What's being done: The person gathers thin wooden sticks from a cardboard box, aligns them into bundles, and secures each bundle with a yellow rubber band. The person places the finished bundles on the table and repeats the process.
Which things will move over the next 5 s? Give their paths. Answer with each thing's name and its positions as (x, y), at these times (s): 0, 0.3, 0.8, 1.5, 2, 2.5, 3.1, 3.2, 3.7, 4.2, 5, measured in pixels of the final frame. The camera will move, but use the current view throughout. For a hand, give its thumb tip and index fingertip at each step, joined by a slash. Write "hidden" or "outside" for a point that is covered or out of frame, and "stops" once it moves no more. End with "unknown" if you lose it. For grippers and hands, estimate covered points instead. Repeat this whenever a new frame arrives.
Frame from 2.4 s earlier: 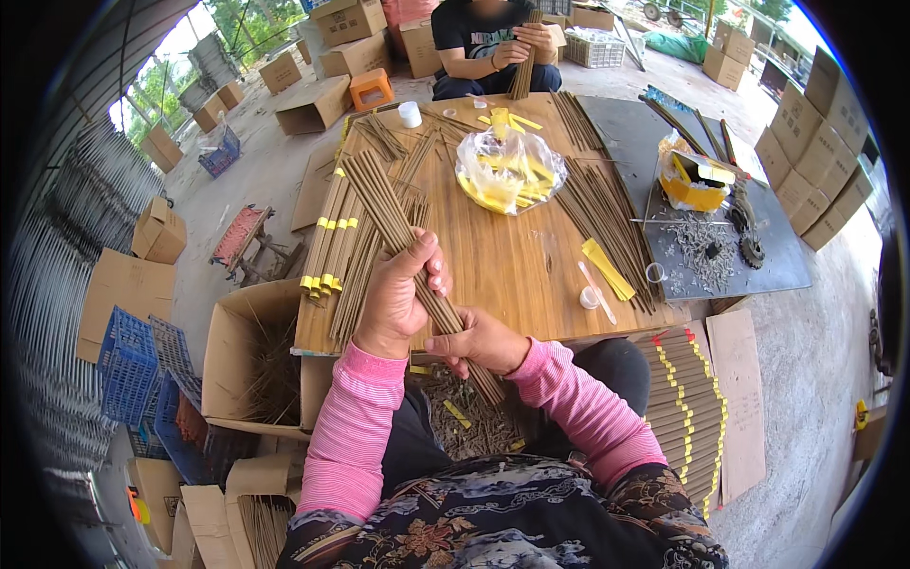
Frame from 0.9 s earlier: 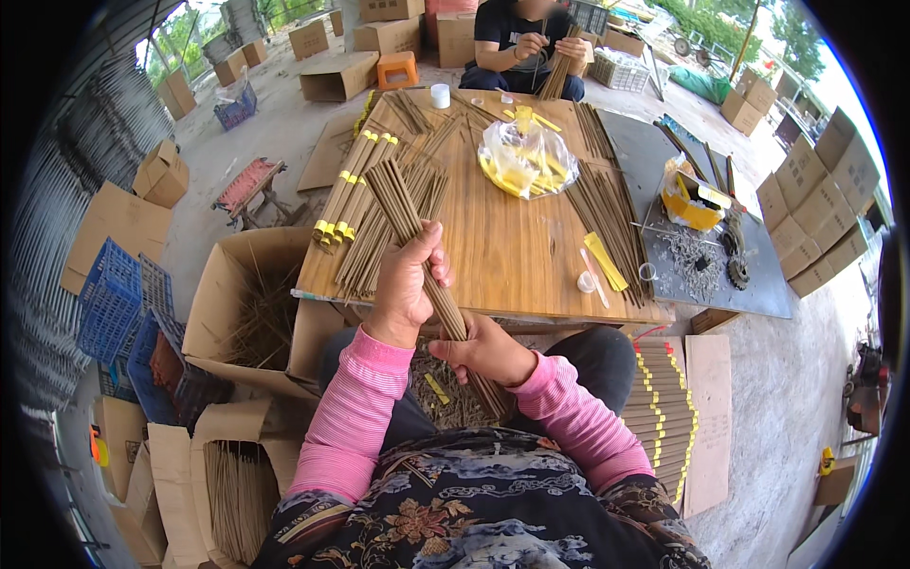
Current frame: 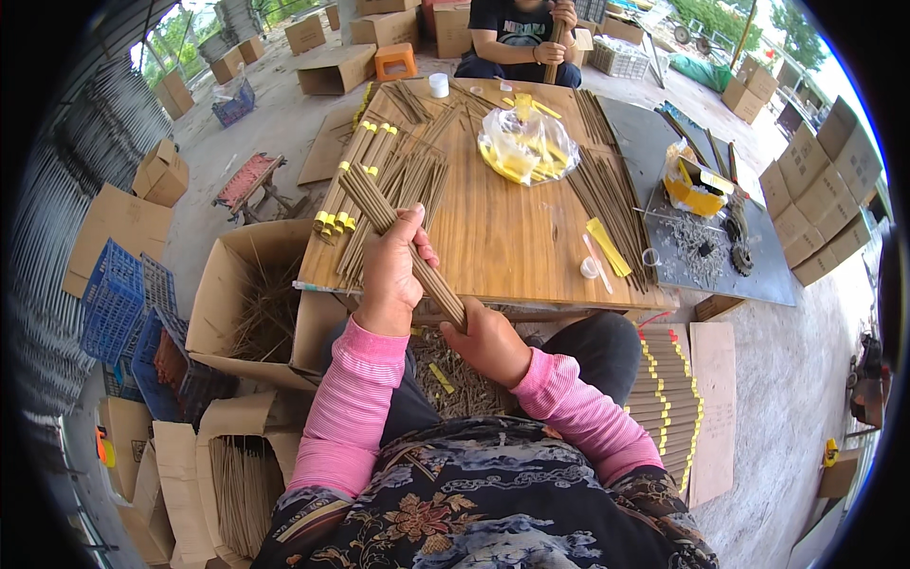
bundle of thin wooden sticks: (419, 267) (419, 269) (413, 273) (410, 277) (411, 292) (407, 283) (409, 288) (407, 289) (393, 279) (377, 281) (377, 288)
left hand: (421, 207)/(415, 217) (414, 207)/(410, 215) (407, 211)/(403, 219) (415, 225)/(414, 231) (402, 231)/(404, 241) (412, 234)/(409, 243) (411, 244)/(411, 254) (410, 243)/(411, 253) (397, 245)/(403, 269) (380, 251)/(388, 264) (374, 250)/(388, 270)
right hand: (442, 327)/(457, 325) (439, 335)/(455, 331) (434, 344)/(450, 341) (431, 342)/(448, 339) (424, 363)/(441, 363) (423, 350)/(443, 341) (423, 361)/(440, 357) (423, 359)/(438, 357) (420, 354)/(434, 339) (423, 338)/(440, 328) (418, 335)/(428, 332)

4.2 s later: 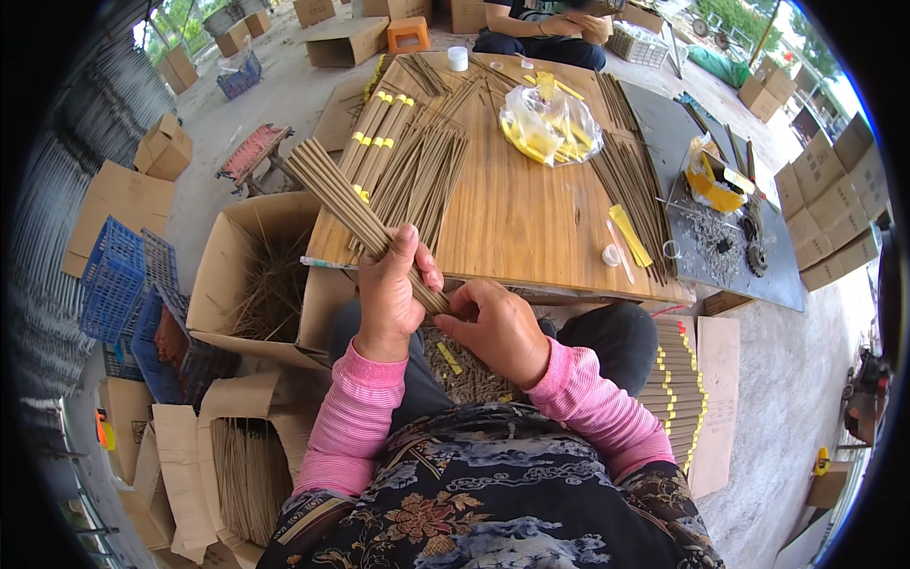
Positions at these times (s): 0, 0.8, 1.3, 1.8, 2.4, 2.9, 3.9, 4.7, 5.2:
bundle of thin wooden sticks: (400, 260) (398, 268) (364, 272) (351, 269) (334, 264) (310, 269) (277, 298) (304, 283) (317, 277)
pair of thin wooden sticks: hidden hidden (431, 311) (457, 322) (474, 209) (439, 210) hidden hidden hidden
single thin wooden stick: hidden hidden hidden hidden hidden (408, 291) (306, 234) hidden hidden
left hand: (405, 228)/(412, 243) (397, 226)/(410, 249) (326, 216)/(340, 240) (311, 220)/(319, 239) (293, 224)/(301, 242) (265, 231)/(276, 251) (214, 266)/(228, 281) (250, 244)/(270, 262) (278, 231)/(294, 253)
right hand: (446, 323)/(464, 312) (441, 319)/(450, 316) (475, 339)/(480, 330) (494, 345)/(497, 336) (479, 226)/(483, 235) (493, 278)/(488, 306) (379, 229)/(375, 246) (464, 258)/(424, 243) (445, 302)/(449, 265)

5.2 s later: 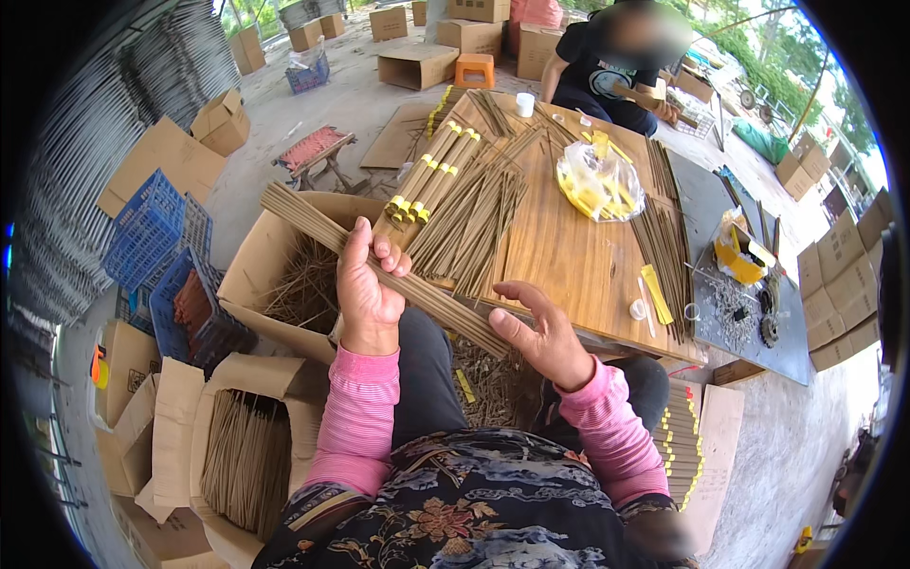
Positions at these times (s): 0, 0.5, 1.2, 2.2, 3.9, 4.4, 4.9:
bundle of thin wooden sticks: (387, 270) (434, 275) (461, 281) (461, 284) (387, 258) (401, 252) (425, 253)
single thin wooden stick: hidden hidden hidden hidden (529, 258) (511, 229) hidden
left hand: (358, 220)/(369, 244) (434, 215)/(435, 242) (475, 245)/(476, 269) (462, 244)/(466, 273) (372, 218)/(378, 240) (389, 213)/(397, 235) (419, 207)/(428, 233)
right hand: (499, 315)/(503, 287) (457, 353)/(470, 358) (468, 340)/(479, 342) (468, 360)/(474, 362) (533, 280)/(538, 288) (502, 264)/(487, 272) (551, 289)/(513, 297)

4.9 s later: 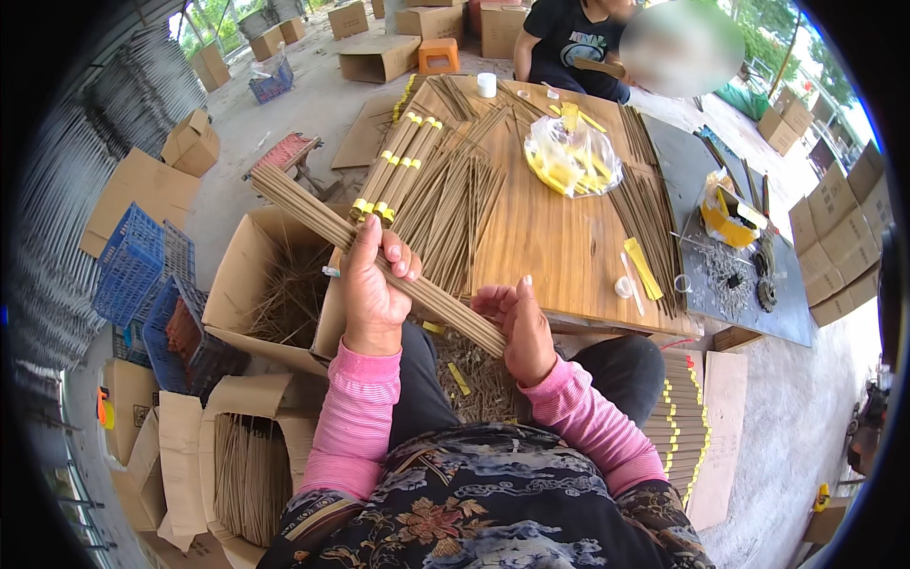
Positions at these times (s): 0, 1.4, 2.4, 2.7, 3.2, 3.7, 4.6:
bundle of thin wooden sticks: (380, 263) (418, 281) (438, 295) (432, 286) (443, 297) (451, 299) (427, 279)
left hand: (364, 218)/(377, 243) (417, 234)/(419, 259) (425, 237)/(432, 271) (434, 235)/(436, 264) (431, 218)/(433, 242) (439, 221)/(442, 246) (444, 243)/(444, 255)
right hand: (521, 281)/(483, 293) (443, 357)/(461, 358) (449, 369)/(478, 382) (445, 362)/(456, 357) (458, 369)/(465, 373) (463, 367)/(469, 369) (452, 347)/(466, 339)

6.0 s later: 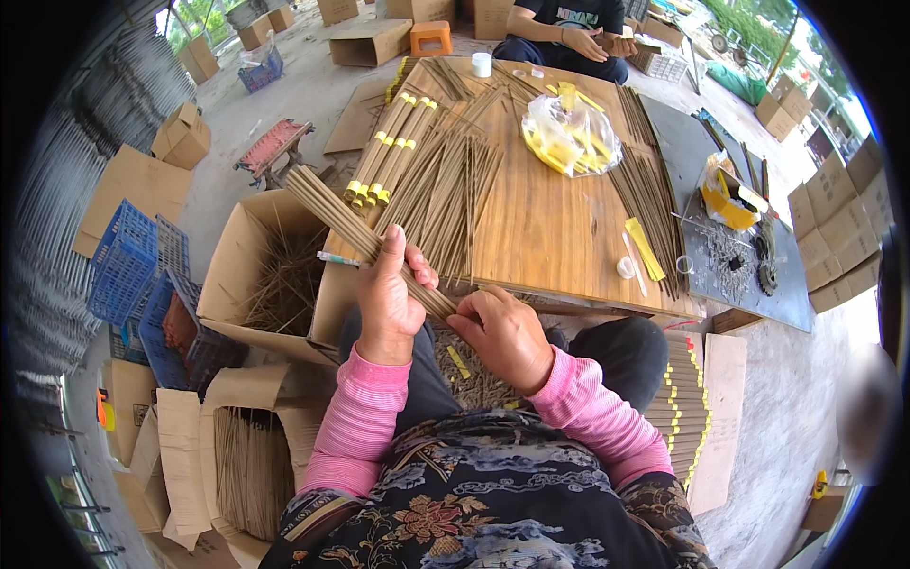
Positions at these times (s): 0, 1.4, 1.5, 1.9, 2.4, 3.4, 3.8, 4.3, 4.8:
bundle of thin wooden sticks: (398, 270) (430, 226) (432, 227) (436, 235) (440, 241) (437, 249) (438, 248) (437, 244) (436, 240)
left hand: (390, 227)/(403, 256) (417, 183)/(423, 208) (425, 184)/(431, 209) (429, 186)/(432, 212) (436, 188)/(435, 211) (419, 184)/(423, 206) (420, 186)/(424, 214) (427, 190)/(431, 214) (433, 195)/(437, 218)
right hand: (458, 323)/(472, 316) (456, 301)/(466, 313) (450, 300)/(463, 309) (448, 291)/(463, 301) (453, 293)/(469, 300) (445, 306)/(456, 316) (446, 306)/(459, 315) (448, 300)/(462, 308) (440, 297)/(453, 302)

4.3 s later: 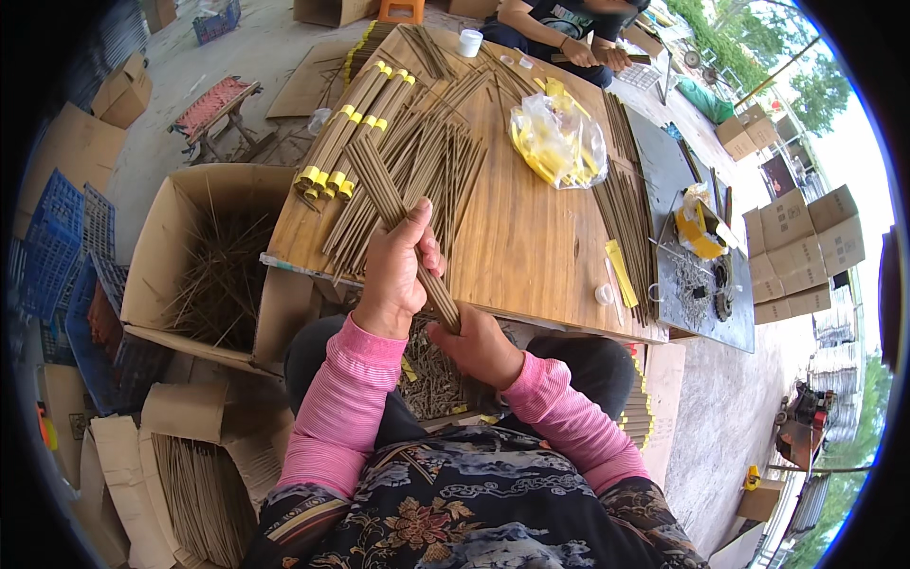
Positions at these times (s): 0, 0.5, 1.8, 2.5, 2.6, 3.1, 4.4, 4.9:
bundle of thin wooden sticks: (421, 266) (423, 263) (366, 249) (371, 247) (370, 247) (373, 247) (379, 255) (376, 244)
left hand: (417, 199)/(419, 230) (426, 208)/(428, 237) (346, 183)/(356, 212) (349, 183)/(363, 209) (348, 183)/(363, 209) (366, 186)/(369, 213) (356, 184)/(361, 211) (356, 185)/(368, 220)
right hand: (428, 332)/(443, 340) (424, 332)/(436, 336) (465, 269)/(468, 257) (436, 323)/(422, 294) (436, 324)/(421, 295) (419, 317)/(430, 271) (408, 328)/(429, 325) (406, 316)/(428, 304)

